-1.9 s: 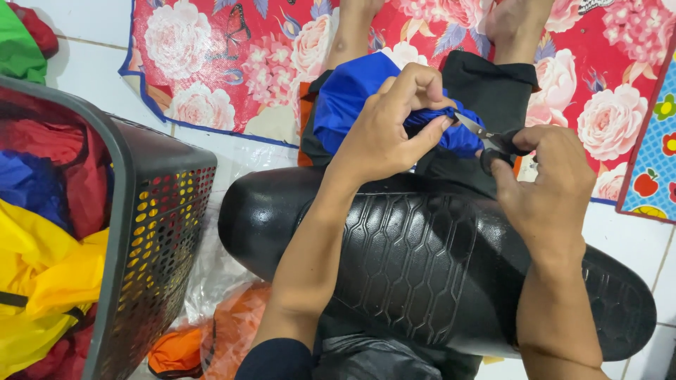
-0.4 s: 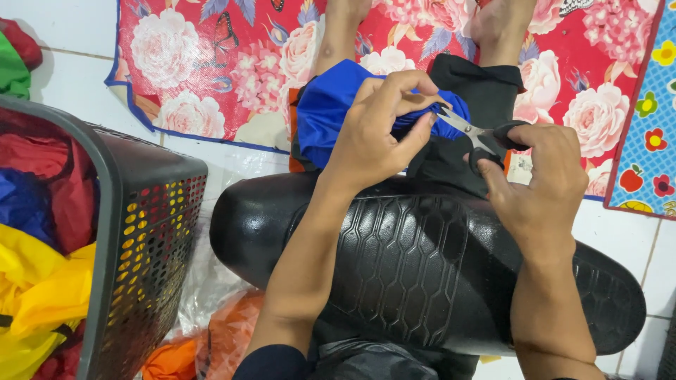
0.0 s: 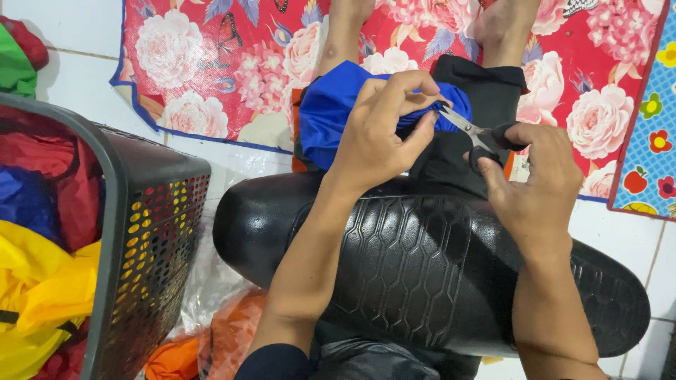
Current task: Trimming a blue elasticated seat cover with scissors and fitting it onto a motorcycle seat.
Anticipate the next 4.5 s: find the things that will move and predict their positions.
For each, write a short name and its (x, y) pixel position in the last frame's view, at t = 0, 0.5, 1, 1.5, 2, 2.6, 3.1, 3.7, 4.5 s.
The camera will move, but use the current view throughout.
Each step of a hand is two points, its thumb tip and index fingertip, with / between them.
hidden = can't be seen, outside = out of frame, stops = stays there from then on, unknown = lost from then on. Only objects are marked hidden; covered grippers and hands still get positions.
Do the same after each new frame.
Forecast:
black-handled scissors: (475, 133) (474, 132) (505, 131) (504, 130) (482, 132) (479, 137) (496, 134) (483, 135) (483, 135)
left hand: (431, 116)/(431, 94) (429, 110)/(432, 95) (429, 110)/(423, 91) (435, 106)/(432, 95) (441, 105)/(439, 95) (440, 113)/(434, 107) (440, 107)/(428, 109) (439, 113)/(433, 118) (439, 111)/(434, 120)
right hand: (481, 152)/(507, 141) (481, 153)/(505, 142) (505, 146)/(535, 138) (496, 145)/(535, 139) (479, 157)/(516, 138) (486, 160)/(511, 147) (489, 158)/(523, 140) (494, 157)/(519, 143) (493, 156)/(518, 141)

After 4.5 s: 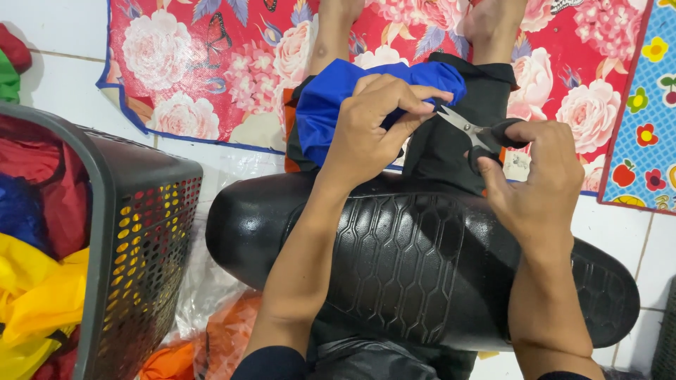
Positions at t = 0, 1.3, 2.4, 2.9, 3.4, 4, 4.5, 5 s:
blue elasticated seat cover: (330, 101) (328, 101) (329, 103) (332, 100) (330, 99) (424, 99) (435, 75) (439, 82)
black-handled scissors: (474, 132) (476, 132) (475, 133) (479, 131) (483, 127) (542, 136) (527, 148) (527, 148)
left hand: (429, 109)/(425, 117) (428, 113)/(425, 122) (426, 105)/(429, 95) (425, 106)/(420, 105) (429, 101)/(417, 82) (420, 92)/(417, 87) (415, 94)/(416, 89) (423, 99)/(424, 85)
right hand: (484, 152)/(508, 137) (486, 147)/(511, 136) (475, 145)/(508, 137) (477, 148)/(507, 140) (479, 140)/(511, 134) (536, 149)/(549, 162) (527, 136)/(546, 137) (449, 109)/(467, 79)

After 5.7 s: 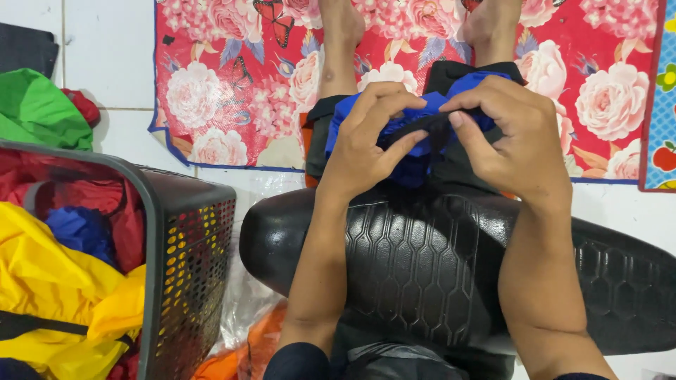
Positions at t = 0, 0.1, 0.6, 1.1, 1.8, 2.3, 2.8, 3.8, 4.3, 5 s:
blue elasticated seat cover: (423, 132) (428, 137) (421, 138) (441, 110) (421, 132) (419, 126) (414, 131) (409, 105) (406, 112) (409, 115)
left hand: (422, 130)/(423, 105) (419, 122)/(419, 115) (406, 120)/(412, 123) (400, 116)/(406, 112) (403, 119)/(411, 115) (404, 121)/(413, 119) (387, 108)/(399, 103) (344, 109)/(347, 124) (341, 112)/(340, 130) (354, 96)/(360, 90)
right hand: (457, 110)/(447, 111) (461, 112)/(453, 113) (452, 111)/(435, 114) (411, 120)/(441, 87) (440, 126)/(420, 112) (420, 147)/(426, 124) (428, 110)/(440, 127) (462, 89)/(478, 123) (472, 87)/(487, 119) (458, 101)/(476, 109)

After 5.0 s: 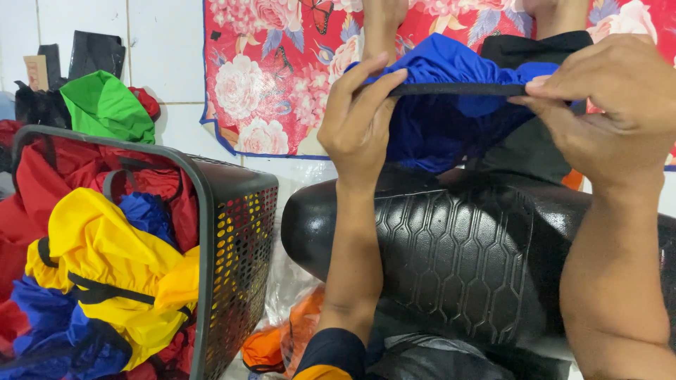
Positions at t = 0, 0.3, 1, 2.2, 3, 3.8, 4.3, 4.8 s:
blue elasticated seat cover: (454, 97) (464, 108) (447, 118) (443, 88) (428, 76) (448, 67) (455, 59) (433, 88)
left hand: (395, 79)/(400, 73) (416, 108)/(422, 103) (392, 91)/(407, 100) (366, 75)/(369, 71) (426, 95)/(421, 95) (343, 87)/(338, 88) (349, 85)/(344, 94) (408, 92)/(418, 100)
right hand: (513, 79)/(534, 87) (527, 90)/(527, 87) (526, 103)/(515, 98) (556, 74)/(557, 64) (466, 102)/(467, 116) (573, 56)/(573, 86) (603, 44)/(601, 69) (444, 116)/(488, 126)

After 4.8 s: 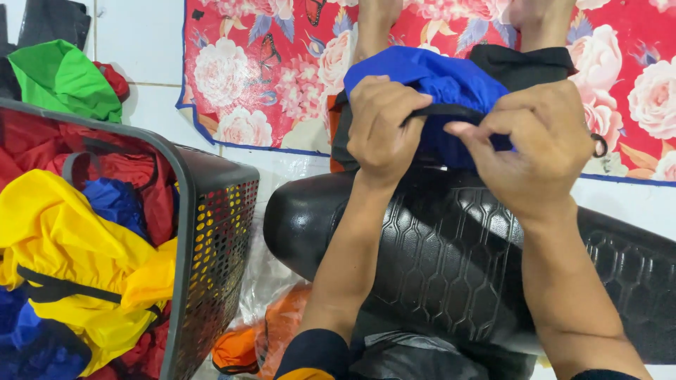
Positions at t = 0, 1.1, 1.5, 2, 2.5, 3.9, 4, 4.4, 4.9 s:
blue elasticated seat cover: (438, 90) (502, 88) (498, 142) (498, 119) (455, 67) (455, 93) (452, 94) (428, 84) (447, 84)
left hand: (412, 91)/(423, 100) (397, 97)/(406, 85) (405, 121)/(426, 113) (423, 131)/(442, 74) (432, 111)/(420, 38) (468, 139)/(478, 75) (466, 139)/(478, 80) (463, 125)/(476, 106) (476, 129)/(480, 110)
right hand: (446, 118)/(488, 131) (634, 75)/(641, 79) (604, 85)/(600, 79) (595, 64)/(600, 39) (436, 132)/(449, 112) (475, 95)/(485, 99) (471, 97)/(481, 99) (602, 69)/(608, 69) (600, 159)/(609, 160)

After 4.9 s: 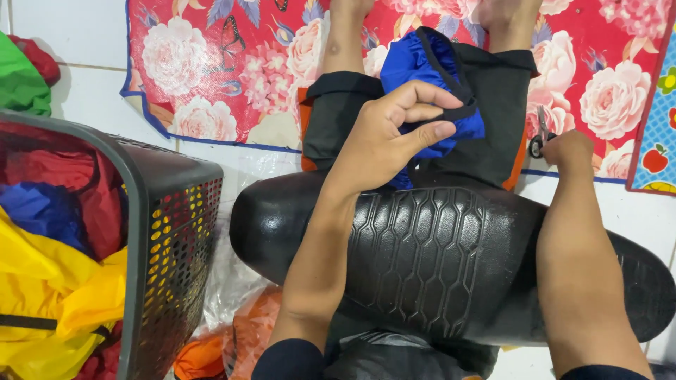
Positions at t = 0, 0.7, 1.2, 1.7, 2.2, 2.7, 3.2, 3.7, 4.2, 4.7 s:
blue elasticated seat cover: (423, 79) (391, 73) (395, 68) (399, 67) (393, 69) (388, 70) (386, 70) (403, 70) (406, 71) (424, 104)
black-handled scissors: (542, 135) (535, 132) (570, 61) (489, 103) (479, 105) (473, 105) (470, 105) (496, 107) (488, 112) (571, 152)
left hand: (452, 127)/(455, 107) (424, 94)/(426, 88) (426, 96)/(427, 85) (434, 102)/(431, 90) (436, 107)/(434, 97) (431, 108)/(428, 94) (429, 109)/(425, 97) (425, 107)/(429, 99) (426, 105)/(430, 95) (417, 85)/(428, 77)
right hand: (550, 155)/(557, 156) (535, 147)/(543, 156) (548, 91)/(572, 71) (476, 149)/(510, 119) (479, 147)/(512, 121) (478, 140)/(508, 119) (482, 136)/(507, 123) (504, 147)/(533, 117) (486, 151)/(517, 126) (564, 143)/(579, 161)

